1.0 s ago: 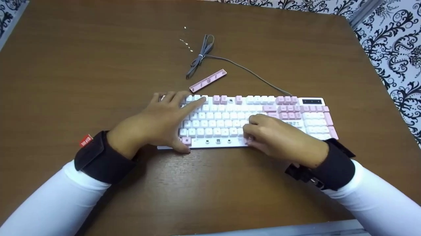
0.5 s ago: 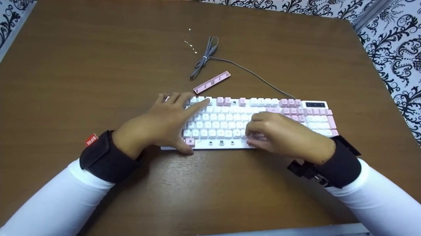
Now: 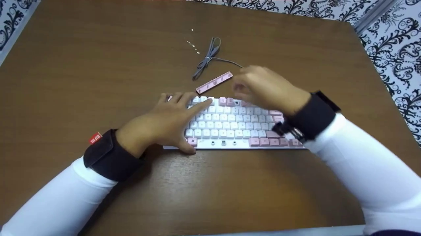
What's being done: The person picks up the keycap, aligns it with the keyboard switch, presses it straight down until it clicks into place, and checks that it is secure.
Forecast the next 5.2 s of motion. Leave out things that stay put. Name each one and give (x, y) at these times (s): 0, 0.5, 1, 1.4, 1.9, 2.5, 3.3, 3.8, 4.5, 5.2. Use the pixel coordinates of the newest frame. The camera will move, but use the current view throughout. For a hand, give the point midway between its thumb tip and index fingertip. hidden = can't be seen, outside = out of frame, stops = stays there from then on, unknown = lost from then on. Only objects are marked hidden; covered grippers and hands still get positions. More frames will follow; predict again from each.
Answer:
pink spacebar keycap: (214, 83) (214, 83) (212, 84) (213, 87) (220, 79) (222, 83) (221, 85) stops
right hand: (238, 97) (220, 74) (217, 83) (224, 82) (229, 77) (234, 82) (228, 84) (226, 85) (228, 86) (228, 88)

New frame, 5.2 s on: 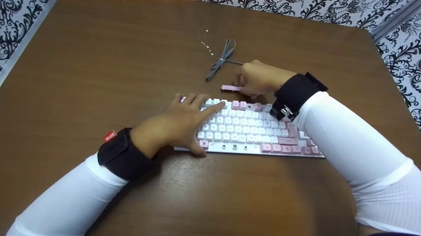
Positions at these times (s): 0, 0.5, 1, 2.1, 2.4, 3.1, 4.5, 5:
pink spacebar keycap: (237, 89) (239, 90) (240, 88) (250, 92) (255, 98) (239, 139) (227, 147) (227, 147)
right hand: (241, 91) (243, 92) (245, 90) (256, 96) (260, 104) (247, 143) (235, 150) (234, 151)

